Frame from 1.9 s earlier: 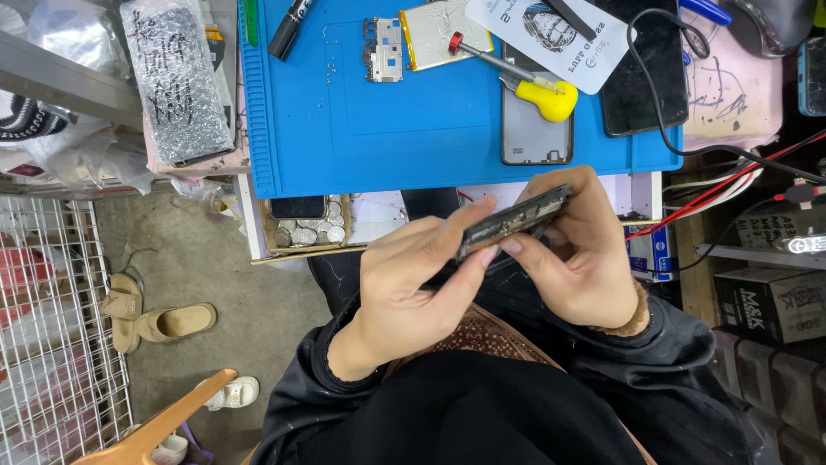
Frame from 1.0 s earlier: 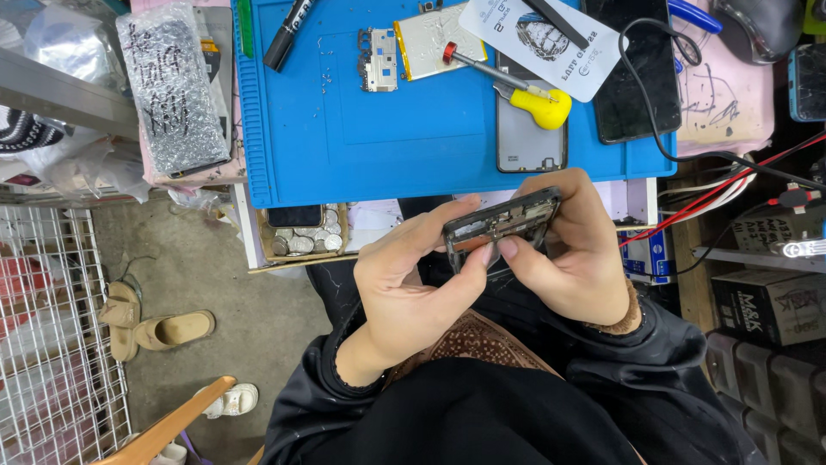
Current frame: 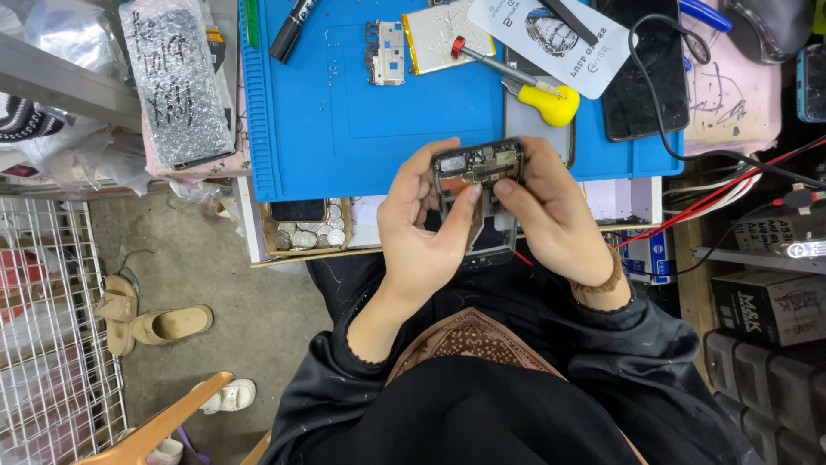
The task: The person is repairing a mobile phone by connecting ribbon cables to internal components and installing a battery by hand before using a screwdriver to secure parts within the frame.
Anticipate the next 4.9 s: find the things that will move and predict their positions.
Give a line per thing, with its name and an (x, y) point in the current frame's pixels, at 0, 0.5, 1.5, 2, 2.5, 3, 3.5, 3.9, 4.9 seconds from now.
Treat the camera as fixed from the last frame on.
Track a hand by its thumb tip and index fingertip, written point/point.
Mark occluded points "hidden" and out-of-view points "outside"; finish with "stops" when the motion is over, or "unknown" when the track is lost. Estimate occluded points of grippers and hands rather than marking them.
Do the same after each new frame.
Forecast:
opened phone frame with circuit board and ribbon cable: (479, 201) (487, 220) (455, 240) (459, 269) (450, 269) (453, 273) (445, 271) (437, 271) (450, 247)
left hand: (476, 190)/(452, 142) (430, 182)/(474, 125) (419, 282)/(434, 194) (461, 344)/(453, 255) (433, 352)/(427, 256) (449, 350)/(437, 263) (437, 342)/(424, 250) (423, 347)/(413, 248) (428, 296)/(446, 192)
right hand: (503, 187)/(495, 151) (507, 199)/(516, 138) (472, 244)/(485, 239) (478, 278)/(492, 247) (475, 277)/(483, 266) (467, 275)/(473, 268) (470, 263)/(463, 263) (465, 267)/(458, 267) (470, 262)/(475, 243)

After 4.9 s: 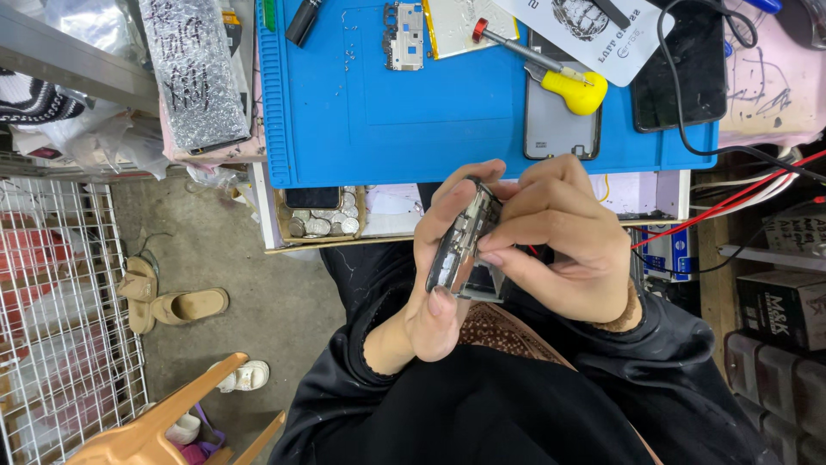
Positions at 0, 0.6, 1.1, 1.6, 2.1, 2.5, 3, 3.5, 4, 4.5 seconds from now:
opened phone frame with circuit board and ribbon cable: (465, 243) (482, 247) (501, 228) (508, 218) (495, 216) (491, 205) (505, 212) (511, 229) (501, 216) (473, 195)
left hand: (441, 293)/(463, 185) (444, 283)/(498, 180) (487, 249)/(491, 185) (495, 226)/(473, 165) (484, 216)/(466, 168) (486, 202)/(461, 156) (492, 223)/(479, 162) (499, 244)/(484, 184) (492, 220)/(480, 160) (438, 208)/(425, 185)
right hand: (485, 258)/(491, 239) (491, 258)/(526, 157) (506, 241)/(534, 164) (533, 220)/(543, 127) (518, 216)/(537, 123) (513, 207)/(532, 116) (514, 217)/(539, 153) (512, 233)/(554, 177) (507, 217)/(538, 160) (528, 203)/(557, 131)

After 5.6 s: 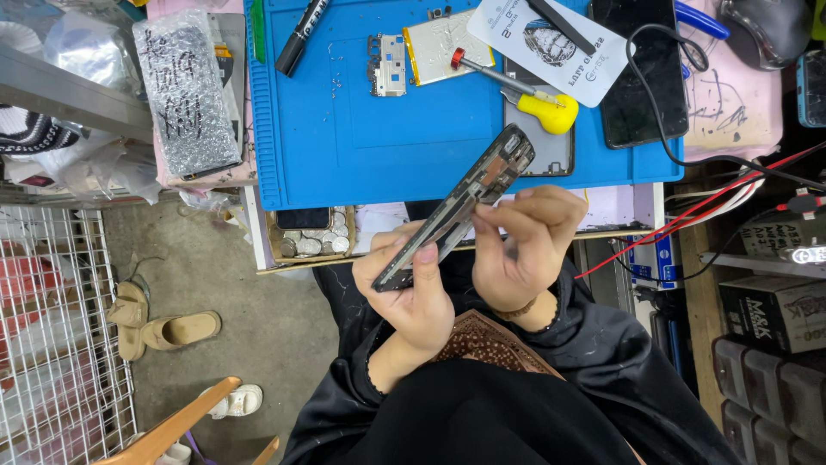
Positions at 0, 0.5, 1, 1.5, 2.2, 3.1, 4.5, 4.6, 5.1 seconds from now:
opened phone frame with circuit board and ribbon cable: (454, 209) (451, 205) (466, 223) (472, 234) (478, 246) (475, 243) (468, 232) (463, 228) (455, 221)
left hand: (430, 251)/(401, 245) (422, 249)/(394, 243) (433, 257)/(406, 242) (437, 265)/(414, 250) (448, 273)/(429, 258) (445, 270)/(423, 255) (439, 254)/(419, 243) (434, 247)/(416, 237) (430, 242)/(410, 229)
right hand: (469, 211)/(485, 208) (492, 194)/(520, 177) (510, 224)/(554, 147) (521, 222)/(553, 157) (520, 226)/(547, 183) (524, 230)/(549, 181) (510, 223)/(537, 171) (509, 222)/(533, 170) (499, 212)/(520, 160)

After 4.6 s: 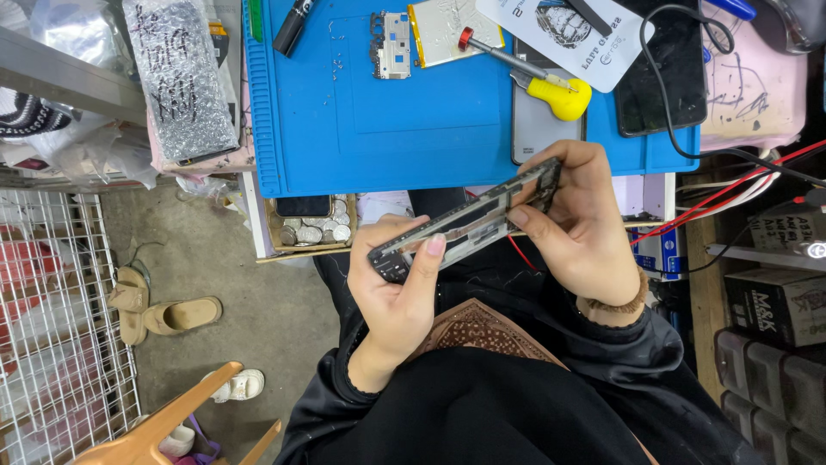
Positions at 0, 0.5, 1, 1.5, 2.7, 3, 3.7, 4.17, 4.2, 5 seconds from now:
opened phone frame with circuit board and ribbon cable: (466, 221) (458, 213) (447, 203) (402, 139) (353, 24) (348, 21) (380, 20) (388, 28) (389, 29) (395, 31)
small black camera module: hidden hidden hidden hidden outside outside (489, 70) (466, 97) (465, 97) (456, 94)
left hand: (436, 241)/(418, 230) (431, 235)/(411, 222) (418, 223)/(399, 213) (428, 185)/(388, 135) (391, 96)/(337, 13) (390, 96)/(332, 7) (412, 108)/(361, 2) (417, 112)/(371, 11) (418, 112)/(371, 11) (424, 116)/(372, 15)
right hand: (515, 214)/(541, 161) (504, 204)/(527, 150) (495, 191)/(512, 142) (469, 185)/(477, 143) outside outside (495, 54)/(494, 55) (478, 100)/(470, 81) (476, 103)/(468, 83) (468, 102)/(466, 86)

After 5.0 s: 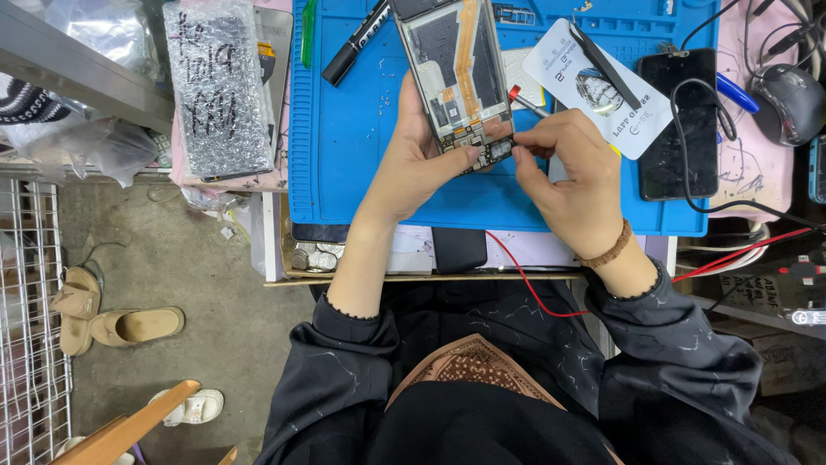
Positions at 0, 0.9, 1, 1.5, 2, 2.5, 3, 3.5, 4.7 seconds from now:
small black camera module: (511, 143) (513, 147) (508, 145) (497, 147) (501, 160) (499, 161) (499, 161) (502, 157) (490, 158)
left hand: (471, 157)/(435, 56) (475, 149)/(438, 58) (474, 148)/(439, 54) (472, 148)/(444, 52) (480, 152)/(438, 41) (491, 163)/(419, 34) (491, 164)/(418, 40) (490, 166)/(414, 45) (482, 143)/(416, 42)
right hand: (520, 151)/(524, 138) (525, 147)/(520, 140) (522, 148)/(516, 141) (513, 148)/(507, 135) (509, 153)/(520, 99) (507, 149)/(518, 104) (503, 151)/(517, 109) (505, 146)/(517, 98) (500, 144)/(516, 111)

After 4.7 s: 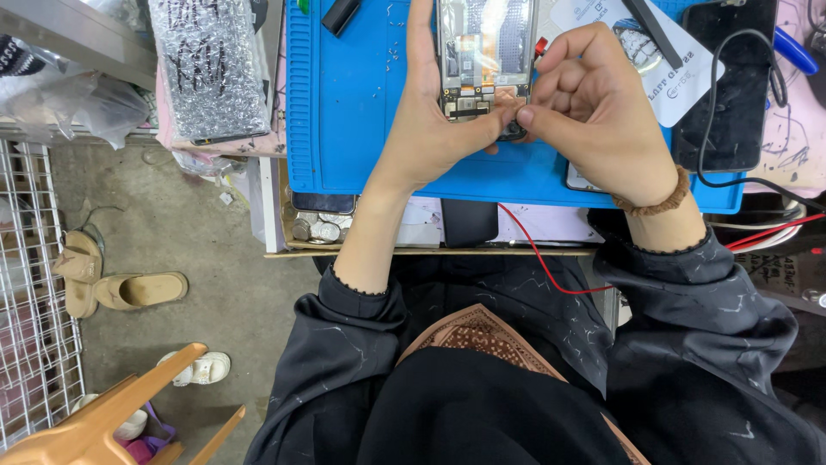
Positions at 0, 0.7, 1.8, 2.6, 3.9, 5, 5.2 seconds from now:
small black camera module: (514, 128) (514, 128) (522, 126) (513, 124) (522, 115) stops
right hand: (526, 111)/(548, 72) (524, 116)/(544, 70) (530, 111)/(546, 59) (521, 108)/(555, 62) (532, 109)/(532, 98) (536, 109)/(542, 107) (533, 110)/(538, 105)

